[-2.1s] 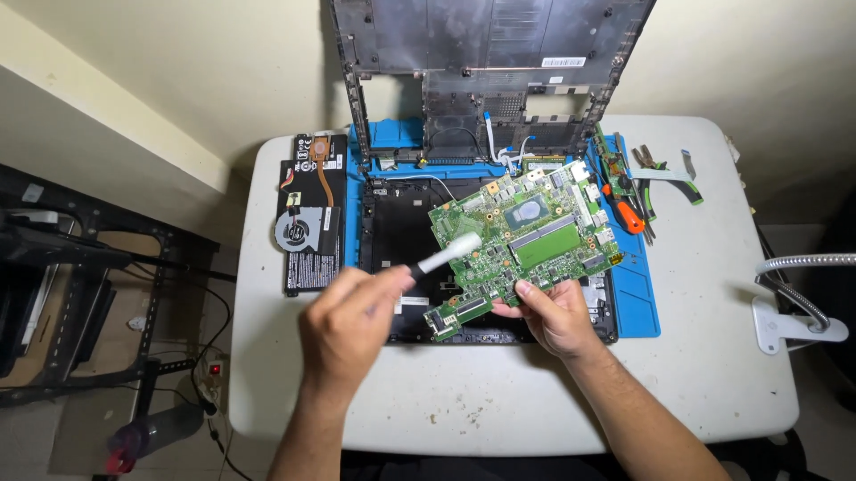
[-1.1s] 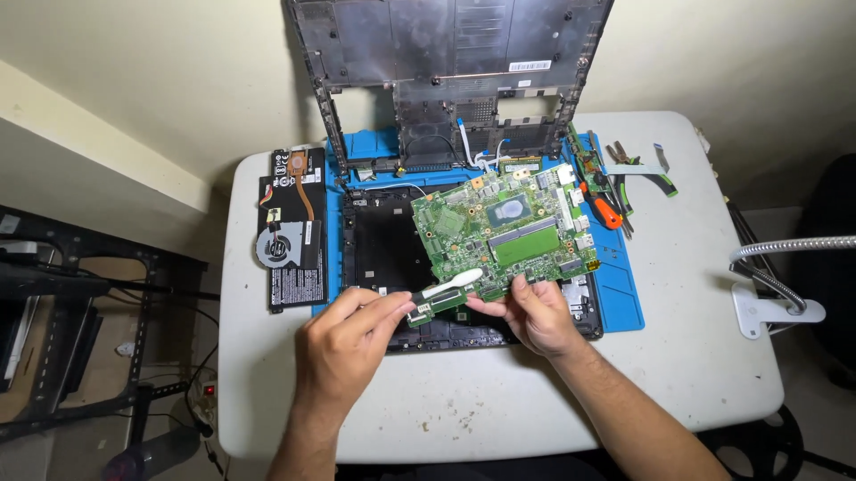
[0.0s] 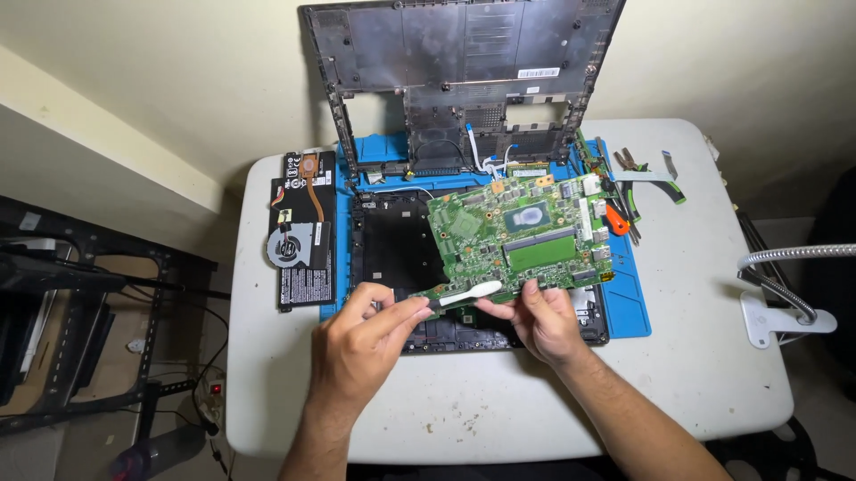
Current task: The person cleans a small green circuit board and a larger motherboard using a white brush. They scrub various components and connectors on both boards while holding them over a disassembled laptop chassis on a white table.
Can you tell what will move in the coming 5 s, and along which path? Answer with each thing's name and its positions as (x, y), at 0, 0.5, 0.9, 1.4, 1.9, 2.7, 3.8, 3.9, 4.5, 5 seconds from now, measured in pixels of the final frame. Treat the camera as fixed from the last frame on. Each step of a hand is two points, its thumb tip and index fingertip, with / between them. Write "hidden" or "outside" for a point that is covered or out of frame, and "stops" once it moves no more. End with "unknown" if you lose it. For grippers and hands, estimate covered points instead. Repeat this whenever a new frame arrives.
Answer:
green laptop motherboard: (519, 240) (510, 249) (513, 251) (515, 250) (492, 267) (493, 267) (506, 253) stops
white toothbrush with black grip: (443, 301) (400, 266) (422, 283) (430, 267) (427, 245) (408, 256) (400, 274) (437, 308) (436, 295) (442, 298)
left hand: (425, 312)/(425, 303) (378, 285)/(380, 277) (401, 293)/(406, 291) (409, 282)/(412, 277) (409, 262)/(409, 254) (388, 271)/(389, 263) (383, 288)/(379, 275) (422, 323)/(418, 307) (420, 313)/(417, 297) (427, 312)/(425, 297)
right hand: (529, 284)/(537, 326) (518, 297)/(505, 292) (524, 298)/(514, 283) (526, 297)/(515, 282) (514, 302)/(511, 309) (509, 313)/(494, 304) (514, 297)/(536, 331) (516, 292)/(526, 326) stops

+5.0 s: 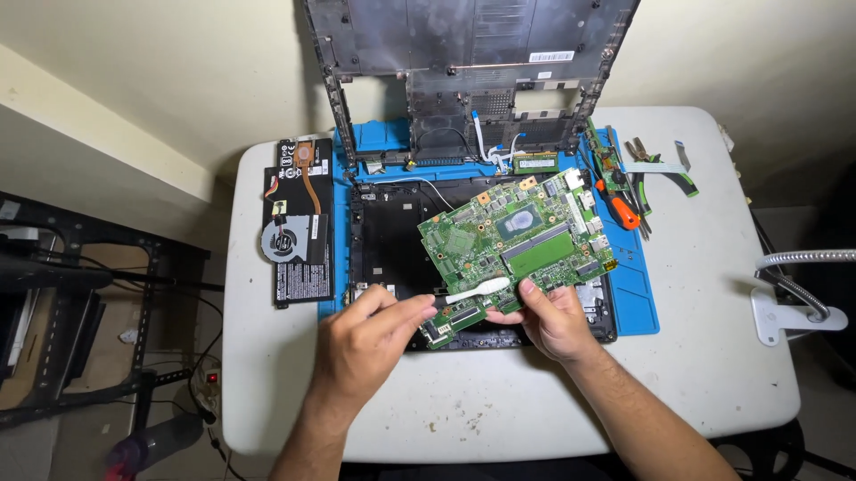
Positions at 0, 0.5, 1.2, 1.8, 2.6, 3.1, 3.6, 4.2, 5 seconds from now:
green laptop motherboard: (515, 244) (504, 255) (532, 237) (558, 223) (533, 236) (490, 293) (485, 326) (487, 336) (505, 319)
white toothbrush with black grip: (448, 299) (416, 259) (438, 308) (421, 326) (398, 288) (393, 287) (404, 285) (444, 285) (408, 278)
left hand: (431, 314)/(430, 299) (399, 277)/(393, 260) (420, 322)/(420, 309) (404, 339)/(403, 325) (378, 303)/(377, 294) (370, 300)/(370, 286) (382, 293)/(385, 285) (423, 298)/(425, 286) (390, 294)/(389, 279)
right hand: (523, 288)/(534, 323) (516, 298)/(540, 337) (533, 279)/(551, 318) (557, 259)/(562, 292) (535, 279)/(548, 316) (521, 298)/(536, 319) (505, 311)/(490, 296) (506, 319)/(504, 320) (529, 301)/(517, 282)

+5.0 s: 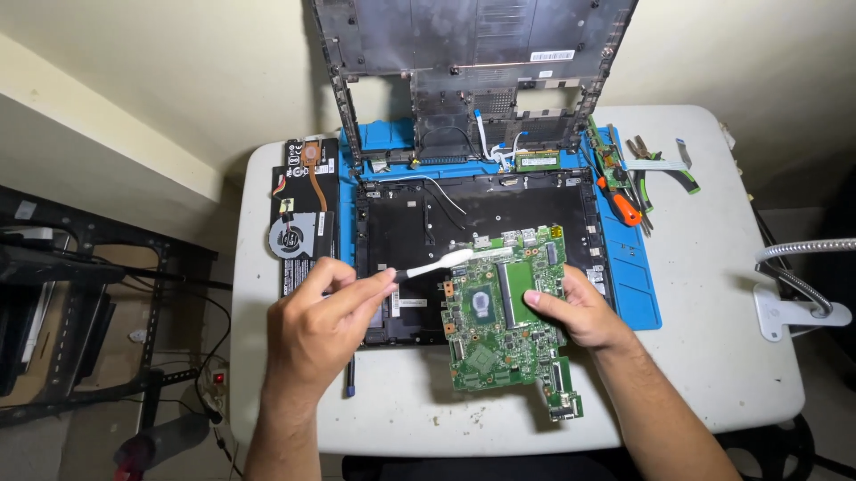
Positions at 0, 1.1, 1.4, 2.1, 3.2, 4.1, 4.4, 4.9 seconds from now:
green laptop motherboard: (506, 315) (524, 239) (521, 244) (547, 231) (526, 242) (549, 236) stops
white toothbrush with black grip: (409, 273) (421, 314) (407, 300) (393, 280) (476, 312) (429, 297) (485, 320) (408, 268)
left hand: (392, 288)/(391, 273) (409, 319)/(407, 305) (396, 307)/(389, 292) (383, 293)/(373, 276) (461, 316)/(459, 303) (419, 302)/(414, 289) (470, 325)/(468, 311) (397, 282)/(392, 265)
right hand: (529, 298)/(518, 280) (536, 300)/(525, 261) (530, 303)/(524, 263) (557, 274)/(547, 245) (535, 281)/(524, 260) (556, 295)/(547, 255) (558, 286)/(550, 260) (549, 268)/(538, 266)

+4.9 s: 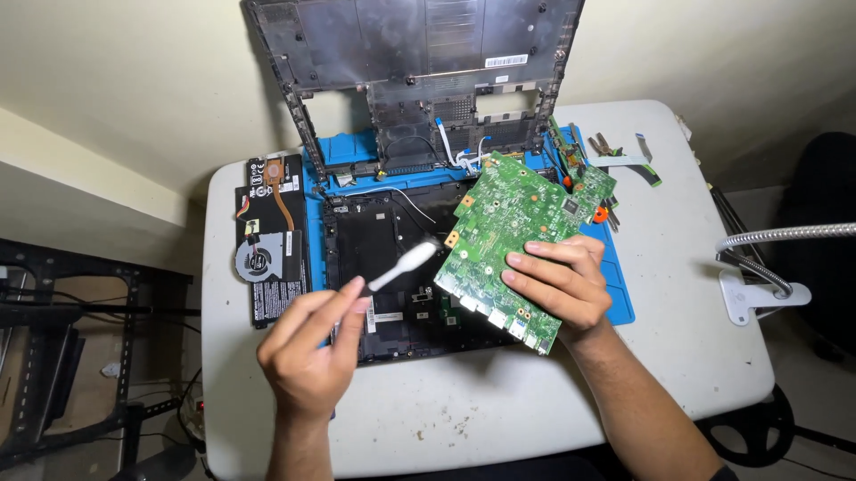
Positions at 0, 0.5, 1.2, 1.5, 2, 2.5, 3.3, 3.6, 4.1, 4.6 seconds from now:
green laptop motherboard: (514, 244) (494, 256) (460, 244) (468, 242) (463, 351) (493, 227) (454, 257) (466, 247) (465, 247) (461, 254)
white toothbrush with black grip: (373, 285) (387, 282) (321, 284) (332, 279) (322, 277) (371, 301) (407, 284) (392, 271) (423, 285) (361, 238)
left hand: (363, 299)/(356, 283) (423, 316)/(415, 301) (386, 306)/(378, 295) (397, 302)/(388, 291) (374, 296)/(369, 278) (342, 316)/(354, 293) (369, 294)/(393, 291) (353, 279)/(380, 276) (387, 287)/(412, 284) (326, 258)/(354, 247)
right hand: (516, 273)/(505, 272) (496, 304)/(484, 301) (530, 273)/(500, 283) (468, 306)/(486, 315) (489, 299)/(482, 288) (520, 270)/(511, 238) (490, 276)/(481, 251) (503, 263)/(494, 243) (498, 268)/(487, 243) (492, 264)/(479, 246)

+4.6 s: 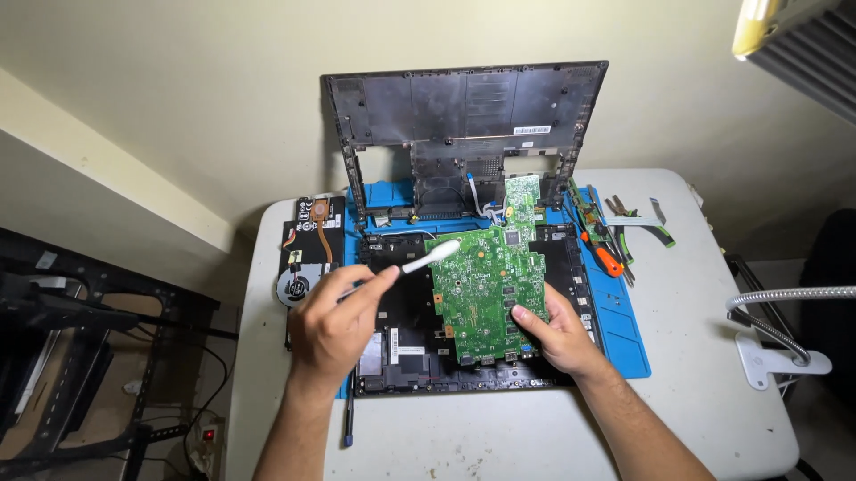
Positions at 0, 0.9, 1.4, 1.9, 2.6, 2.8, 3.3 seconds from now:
green laptop motherboard: (488, 293) (474, 303) (473, 311) (463, 320) (471, 300) (469, 309) (479, 297)
white toothbrush with black grip: (404, 269) (475, 290) (459, 258) (430, 226) (487, 307) (476, 294) (447, 270)
left hand: (372, 284)/(397, 276) (444, 294)/(461, 295) (427, 268)/(446, 266) (404, 235)/(421, 232) (457, 308)/(476, 310) (443, 299)/(465, 300) (411, 273)/(437, 270)
right hand: (516, 303)/(505, 287) (504, 314)/(493, 296) (499, 318)/(487, 299) (495, 324)/(479, 308) (505, 320)/(491, 302) (505, 316)/(492, 300) (510, 313)/(502, 275)

